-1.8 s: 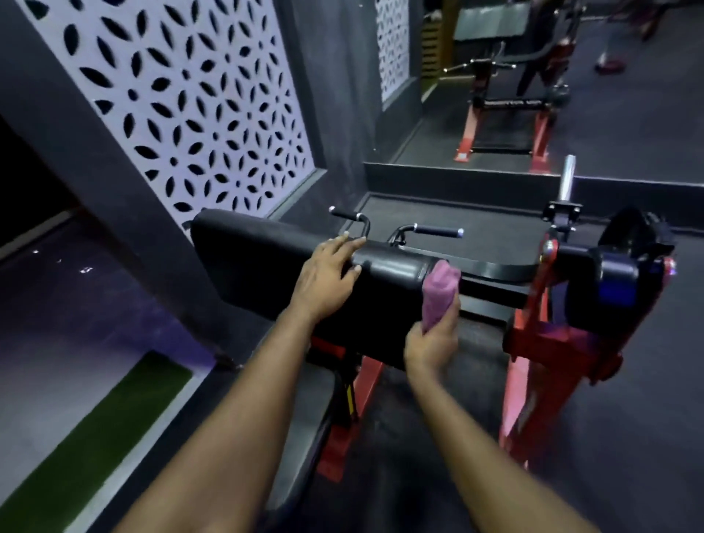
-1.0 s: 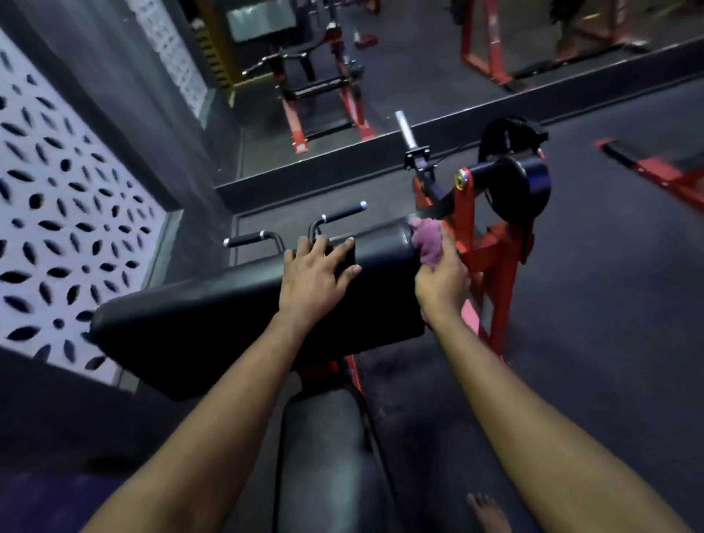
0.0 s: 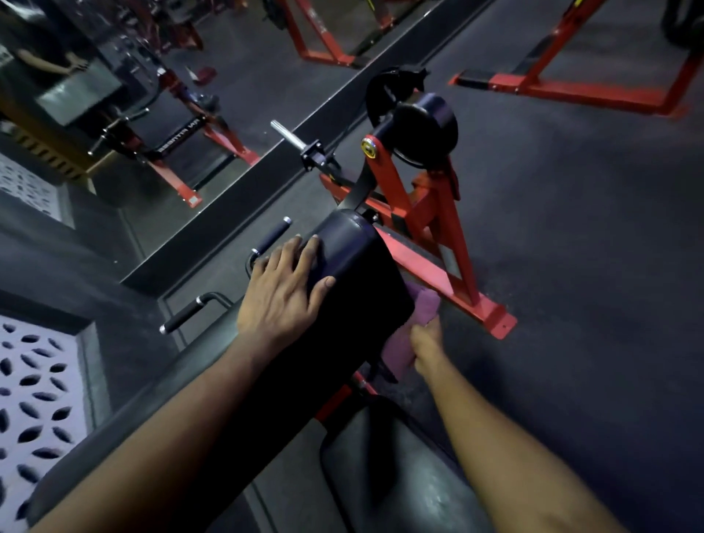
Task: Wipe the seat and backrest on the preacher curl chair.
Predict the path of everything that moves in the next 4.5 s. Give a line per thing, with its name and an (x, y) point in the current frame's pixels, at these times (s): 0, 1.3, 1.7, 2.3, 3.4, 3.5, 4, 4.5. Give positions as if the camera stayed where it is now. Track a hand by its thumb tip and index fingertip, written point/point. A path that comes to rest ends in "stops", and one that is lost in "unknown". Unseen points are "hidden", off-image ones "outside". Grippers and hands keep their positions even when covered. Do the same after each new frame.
pink cleaning cloth: (408, 332) (397, 343) (371, 368) (320, 436) (242, 524) (256, 498) outside outside
left hand: (329, 276)/(312, 242) (323, 277)/(313, 239) (275, 324)/(274, 288) (175, 397)/(182, 356) (79, 466)/(95, 429) (74, 465)/(85, 427) outside outside
right hand: (420, 293)/(403, 291) (380, 328)/(394, 317) (358, 353)/(362, 345) (327, 426)/(340, 399) (248, 521)/(262, 477) (245, 481)/(272, 466) outside (96, 519)/(78, 515)

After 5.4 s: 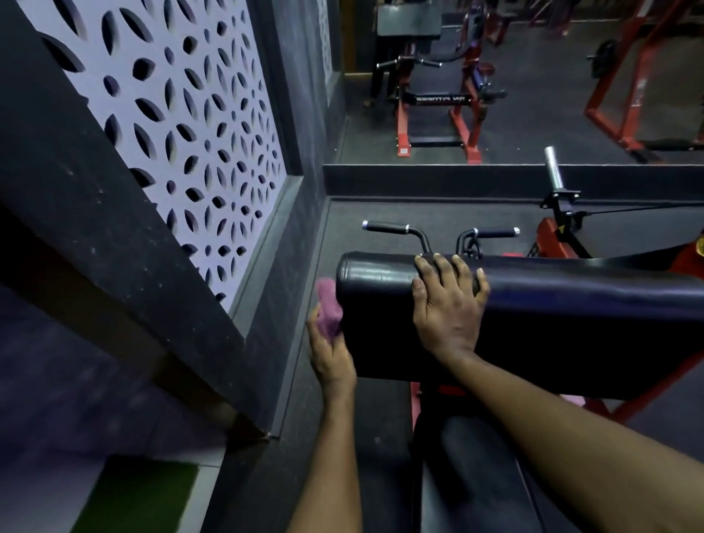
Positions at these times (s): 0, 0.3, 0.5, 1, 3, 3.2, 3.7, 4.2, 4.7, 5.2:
pink cleaning cloth: (328, 309) (325, 306) (331, 347) (319, 310) (346, 266) (340, 253) (370, 157) (370, 250) (364, 247) (360, 246)
left hand: (339, 327)/(323, 307) (338, 323)/(326, 299) (339, 357)/(336, 344) (326, 322)/(308, 303) (349, 249)/(347, 249) (341, 231)/(346, 230) (352, 111)/(356, 124) (318, 215)/(326, 225) (328, 232)/(337, 245) (325, 244)/(338, 249)
right hand: (421, 279)/(424, 260) (421, 280)/(427, 258) (421, 279)/(427, 259) (420, 280)/(427, 259) (418, 245)/(422, 251) (416, 243)/(423, 250) (364, 166)/(380, 153) (356, 245)/(366, 235) (366, 255)/(360, 254) (352, 245)/(348, 247)

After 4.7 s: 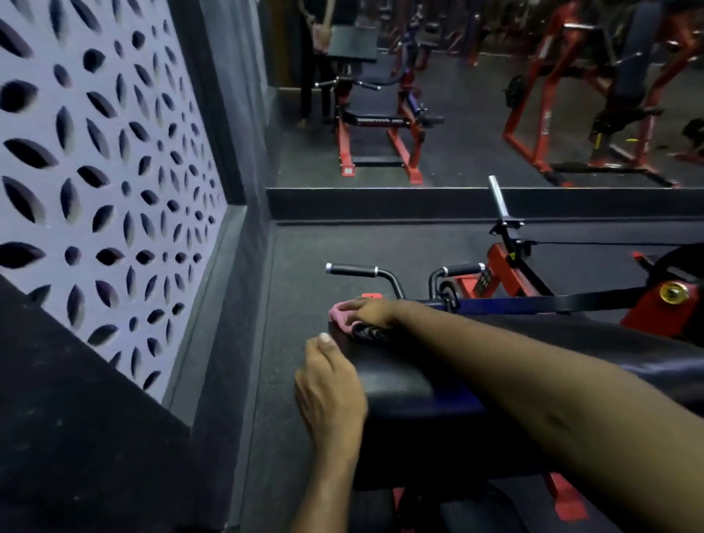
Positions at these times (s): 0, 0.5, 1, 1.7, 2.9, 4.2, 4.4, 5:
pink cleaning cloth: (348, 320) (350, 331) (392, 351) (551, 384) (669, 350) (559, 322) (561, 325) (542, 318)
left hand: (318, 332)/(326, 340) (314, 348)/(329, 347) (321, 353)/(322, 357) (507, 405)/(462, 401) (577, 388)/(548, 388) (583, 355)/(559, 380) stops
right hand: (353, 332)/(342, 326) (343, 333)/(333, 329) (380, 346)/(369, 335) (574, 398)/(521, 372) (686, 354)/(640, 337) (576, 319)/(535, 315) (578, 322)/(541, 318) (552, 312)/(523, 304)

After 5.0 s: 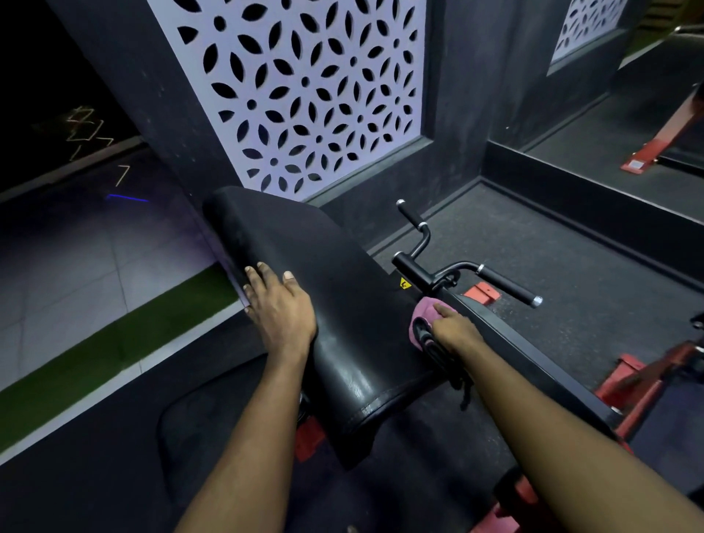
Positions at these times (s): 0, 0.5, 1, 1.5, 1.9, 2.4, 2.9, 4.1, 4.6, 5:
pink cleaning cloth: (427, 324) (412, 315) (403, 311) (381, 284) (370, 274) (356, 264) (337, 254) (297, 255) (299, 255) (323, 254)
left hand: (285, 275)/(258, 265) (284, 273)/(258, 263) (284, 273)/(259, 264) (284, 272)/(258, 263) (284, 272)/(259, 264) (281, 272)/(260, 265) (278, 272)/(259, 264) (246, 248)/(238, 235) (246, 245)/(244, 239) (248, 247)/(243, 239)
right hand: (434, 324)/(432, 304) (421, 319)/(414, 301) (403, 320)/(396, 297) (381, 292)/(376, 282) (372, 269)/(369, 264) (361, 267)/(354, 251) (343, 266)/(336, 242) (282, 249)/(275, 227) (287, 249)/(281, 230) (321, 244)/(316, 231)

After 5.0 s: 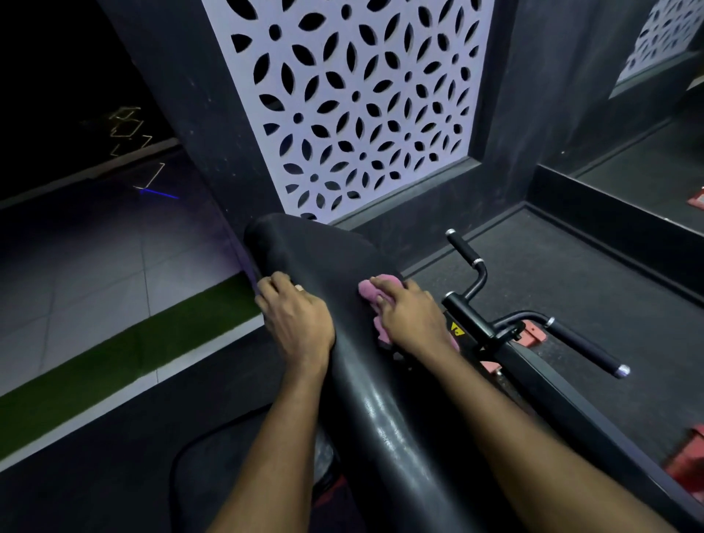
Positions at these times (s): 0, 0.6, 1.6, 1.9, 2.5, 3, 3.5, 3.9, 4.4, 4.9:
pink cleaning cloth: (382, 306) (419, 316) (385, 277) (341, 266) (426, 315) (350, 241) (342, 227) (352, 223) (318, 217) (300, 235)
left hand: (296, 296)/(291, 284) (296, 296)/(291, 283) (298, 292)/(290, 279) (292, 294)/(291, 281) (277, 252)/(264, 247) (276, 248)/(262, 235) (273, 249)/(261, 235) (273, 250)/(260, 234) (268, 251)/(257, 239) (259, 252)/(257, 244)
right hand: (380, 295)/(374, 277) (425, 300)/(424, 291) (387, 266)/(383, 254) (333, 268)/(325, 253) (421, 308)/(422, 295) (342, 243)/(336, 232) (335, 227)/(330, 222) (344, 214)/(342, 212) (304, 212)/(302, 205) (285, 240)/(279, 221)

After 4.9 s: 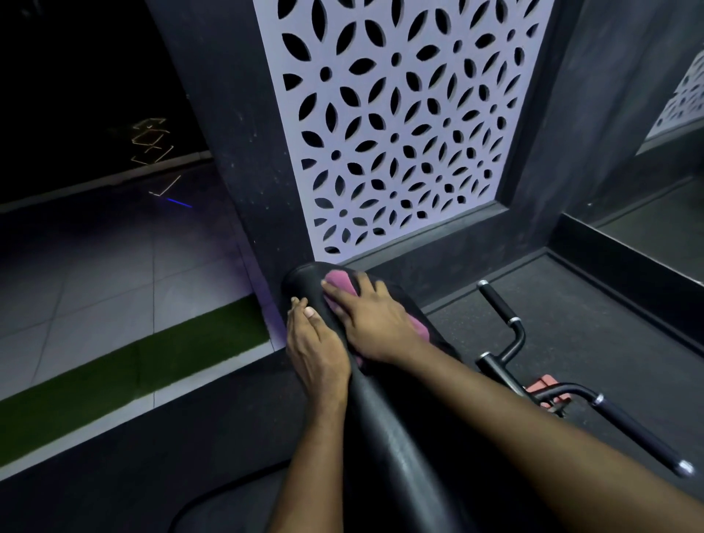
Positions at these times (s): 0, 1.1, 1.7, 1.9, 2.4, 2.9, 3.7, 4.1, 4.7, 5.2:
pink cleaning cloth: (349, 295) (392, 277) (380, 273) (355, 291) (341, 276) (381, 271) (496, 480) outside outside outside
left hand: (304, 311)/(300, 298) (312, 308)/(310, 294) (310, 312)/(309, 298) (307, 313)/(304, 298) (315, 311)/(308, 298) (310, 287)/(304, 282) (375, 412)/(383, 400) (333, 424)/(350, 414) (414, 485)/(433, 467) outside
right hand: (334, 300)/(327, 276) (390, 275)/(386, 261) (375, 271)/(374, 265) (345, 288)/(333, 277) (327, 273)/(320, 259) (376, 267)/(374, 263) (480, 490)/(479, 462) outside/(458, 503) outside outside

